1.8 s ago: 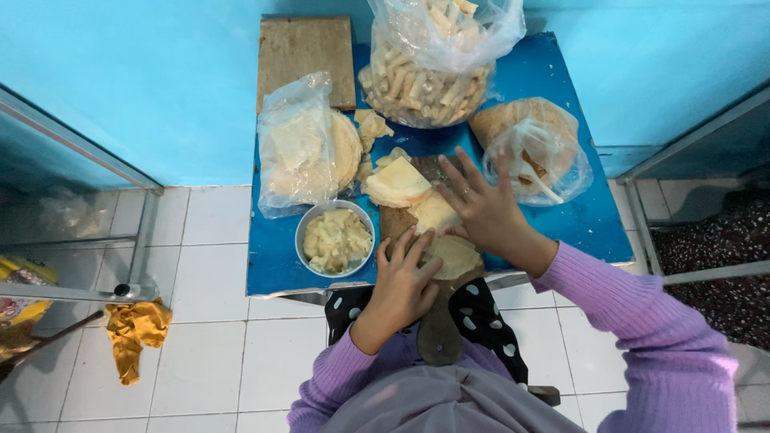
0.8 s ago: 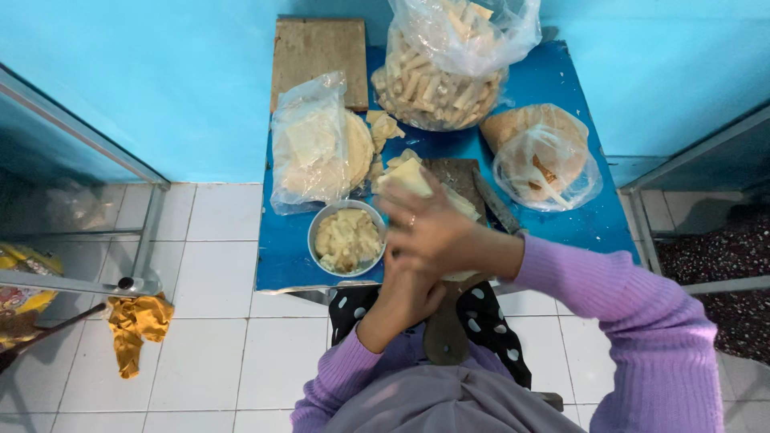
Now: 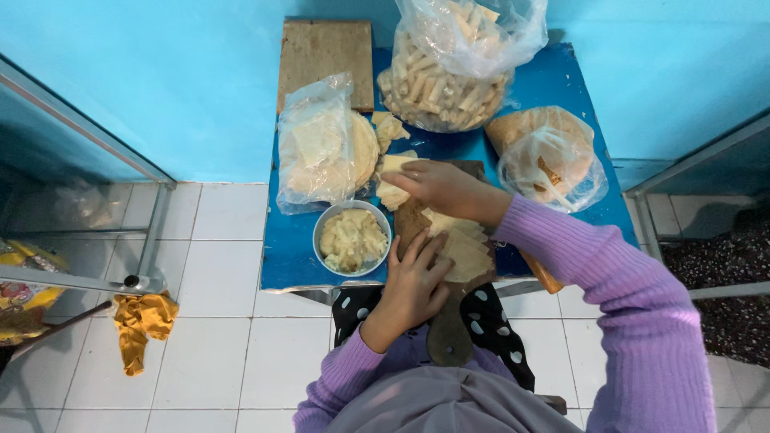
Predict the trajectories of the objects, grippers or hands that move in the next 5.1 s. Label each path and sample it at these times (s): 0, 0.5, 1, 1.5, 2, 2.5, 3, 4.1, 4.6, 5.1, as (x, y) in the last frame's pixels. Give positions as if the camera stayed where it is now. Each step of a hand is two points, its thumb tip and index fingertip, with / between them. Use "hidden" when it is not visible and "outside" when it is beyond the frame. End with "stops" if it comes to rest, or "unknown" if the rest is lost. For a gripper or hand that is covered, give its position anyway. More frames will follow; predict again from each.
small plastic spoon: (550, 184) (550, 184) (558, 176) (559, 191) (557, 220) (470, 262) (463, 265) (548, 188) stops
left hand: (441, 286)/(448, 264) (451, 288)/(439, 250) (442, 286)/(434, 249) (442, 279)/(427, 260) (441, 277)/(432, 269) (433, 273)/(421, 261) (433, 265)/(422, 259) (445, 282)/(449, 267) (444, 281)/(449, 263) (445, 292)/(448, 273)
right hand: (412, 189)/(379, 168) (561, 202)/(573, 180) (573, 191)/(574, 176) (580, 195)/(596, 173) (593, 228)/(618, 209) (502, 264)/(514, 242) (500, 277)/(518, 263) (472, 273)/(485, 237) (455, 277)/(472, 250) (461, 286)/(461, 266)

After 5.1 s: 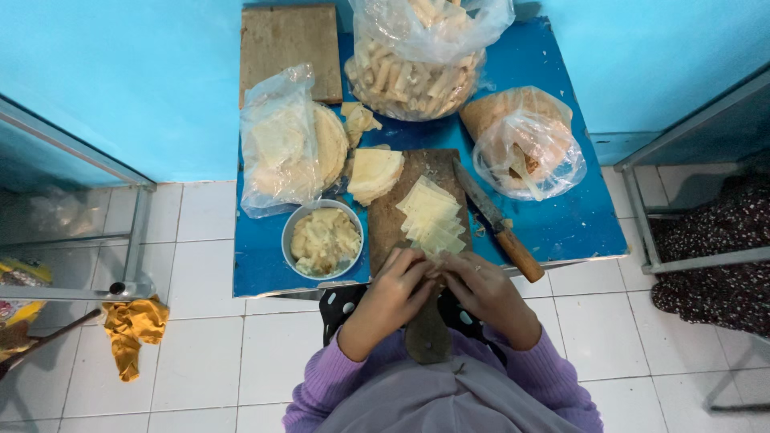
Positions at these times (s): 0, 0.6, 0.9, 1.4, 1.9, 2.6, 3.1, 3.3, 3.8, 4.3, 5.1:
small plastic spoon: (527, 176) (527, 176) (527, 176) (527, 176) (527, 176) (527, 176) (527, 176) (527, 176) (527, 176) (530, 162) (549, 177)
thin pastry wrapper: (437, 259) (434, 253) (434, 253) (433, 243) (432, 237) (446, 230) hidden hidden hidden hidden hidden
left hand: (429, 285)/(432, 266) (425, 267)/(429, 255) (426, 271)/(429, 259) (420, 257)/(426, 246) (421, 252)/(422, 238) (437, 254)/(429, 221) (439, 264)/(421, 225) (437, 260)/(423, 226) (423, 256)/(410, 249) (416, 252)/(410, 247) (415, 264)/(411, 247)
right hand: (447, 276)/(446, 257) (443, 260)/(449, 235) (442, 268)/(443, 243) (446, 251)/(438, 228) (441, 243)/(433, 223) (456, 236)/(476, 194) (522, 178)/(505, 112) (523, 50)/outside (525, 177)/(534, 161) (545, 172)/(543, 162) (582, 181)/(599, 169)

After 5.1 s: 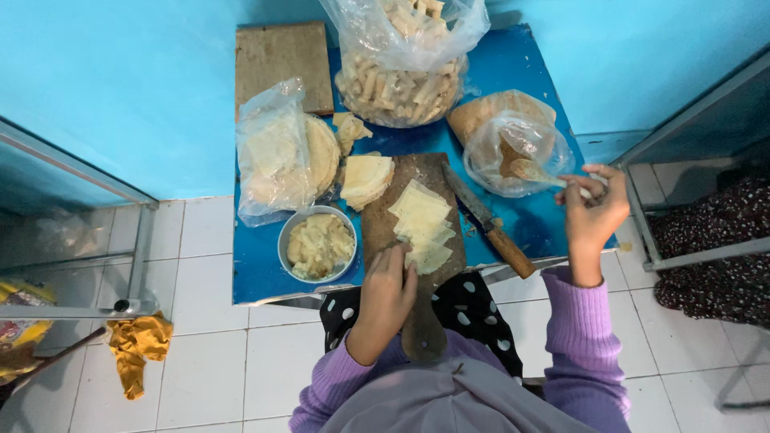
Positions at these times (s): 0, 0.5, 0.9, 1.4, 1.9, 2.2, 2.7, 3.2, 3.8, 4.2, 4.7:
small plastic spoon: (538, 176) (446, 252) (435, 254) (541, 193) (515, 172) stops
left hand: (412, 267)/(407, 251) (407, 264)/(403, 250) (407, 260)/(403, 247) (407, 263)/(410, 253) (416, 266)/(418, 253) (415, 273)/(422, 255) (416, 276)/(423, 258) (416, 274)/(421, 258) (424, 283)/(424, 264) (417, 271)/(424, 258) (418, 273)/(419, 258)
right hand: (572, 179)/(587, 167) (479, 251)/(487, 236) (470, 269)/(481, 262) (569, 202)/(584, 184) (448, 261)/(454, 229) (447, 258)/(448, 228) (439, 259)/(450, 223) (438, 275)/(437, 242) (438, 267)/(437, 253) (435, 269)/(437, 239) (435, 264)/(432, 242)

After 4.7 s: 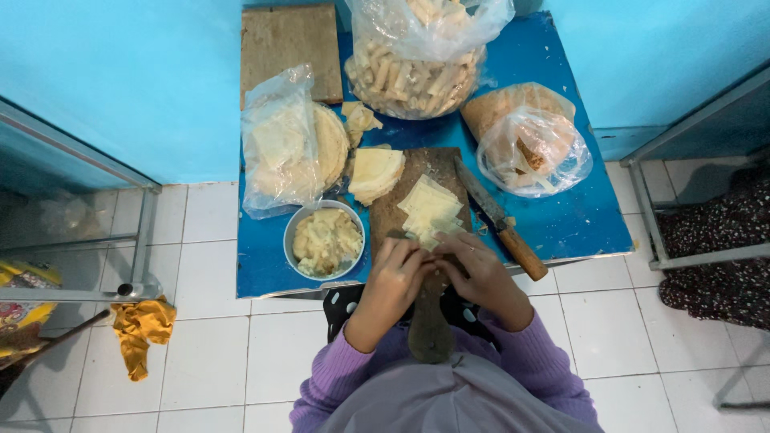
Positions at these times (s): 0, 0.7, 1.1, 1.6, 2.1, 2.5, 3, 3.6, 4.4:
small plastic spoon: (533, 173) (533, 173) (533, 173) (533, 173) (533, 173) (533, 173) (533, 173) (532, 160) (553, 174)
thin pastry wrapper: (432, 249) (427, 242) (427, 239) (422, 233) (452, 249) (494, 7) hidden hidden hidden
left hand: (424, 270)/(426, 254) (419, 251)/(421, 246) (419, 248)/(417, 240) (411, 242)/(410, 216) (447, 260)/(430, 219) (433, 253)/(422, 221) (419, 243)/(404, 230) stops
right hand: (442, 261)/(440, 238) (437, 251)/(430, 224) (433, 243)/(426, 220) (433, 231)/(433, 209) (461, 258)/(457, 209) (532, 80)/(572, 1) (539, 176)/(551, 154) (544, 166)/(550, 142) (591, 178)/(623, 159)

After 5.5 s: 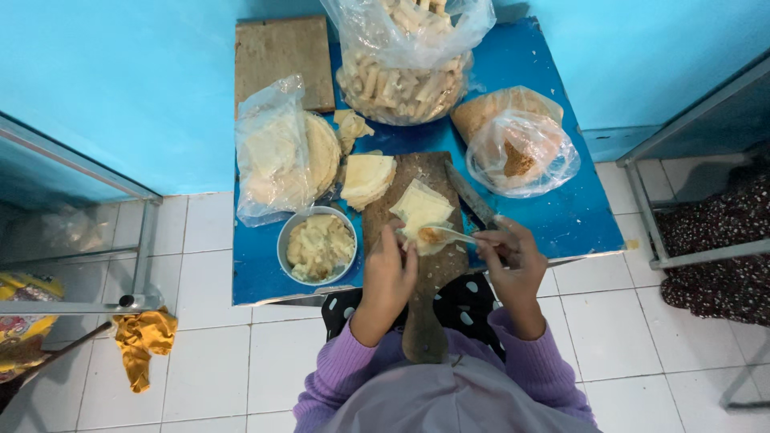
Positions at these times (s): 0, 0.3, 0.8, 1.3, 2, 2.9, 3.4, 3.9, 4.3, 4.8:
small plastic spoon: (448, 236) (444, 235) (443, 237) (537, 184) (522, 172) stops
left hand: (412, 244)/(402, 224) (411, 243)/(401, 223) (412, 241)/(401, 221) (415, 245)/(413, 228) (421, 250)/(422, 240) (420, 257)/(423, 242) (423, 256)/(423, 243) (419, 255)/(422, 244) (417, 248)/(420, 240) (417, 241)/(418, 237)
right hand: (482, 240)/(500, 216) (477, 245)/(495, 230) (480, 246)/(496, 232) (567, 194)/(591, 178) (448, 245)/(455, 225) (440, 257)/(440, 236) (439, 257)/(435, 226) (434, 256)/(434, 220) (436, 244)/(430, 212) (432, 249)/(427, 219)

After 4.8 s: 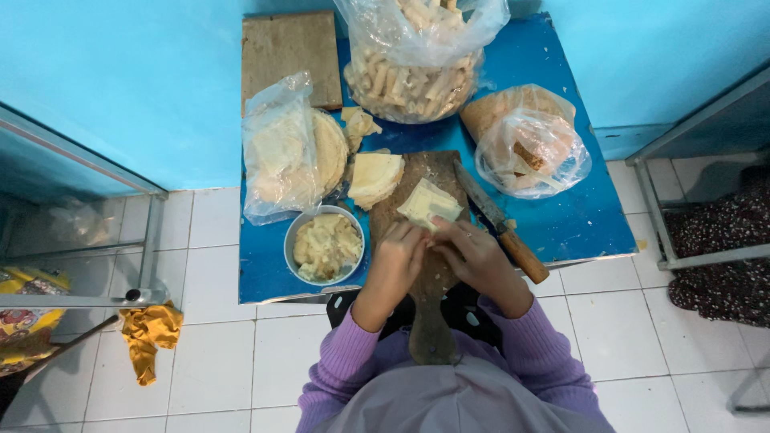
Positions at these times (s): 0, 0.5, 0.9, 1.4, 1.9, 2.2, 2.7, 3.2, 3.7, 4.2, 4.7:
small plastic spoon: (532, 172) (532, 172) (532, 172) (532, 172) (532, 172) (532, 172) (532, 172) (530, 162) (526, 155) (542, 167) (486, 227)
thin pastry wrapper: (430, 233) (431, 229) (427, 229) (428, 225) (447, 224) (445, 239) outside hidden hidden hidden hidden
thin pastry wrapper: hidden hidden hidden hidden hidden hidden (433, 223) (430, 220) (429, 236) stops
left hand: (424, 241)/(425, 236) (424, 234)/(425, 231) (420, 229)/(422, 223) (419, 227)/(420, 217) (435, 238)/(428, 211) (444, 249)/(431, 215) (428, 242)/(416, 218) (416, 232)/(408, 232) (417, 245)/(410, 242) (413, 252)/(407, 241) (409, 249)/(402, 233)
right hand: (439, 249)/(434, 219) (438, 237)/(429, 207) (437, 237)/(432, 218) (435, 229)/(430, 209) (456, 229)/(462, 191) (454, 249)/(451, 202) (532, 78)/outside (533, 173)/(533, 159) (534, 162)/(538, 153) (567, 164)/(582, 151) (522, 230)/(534, 213)

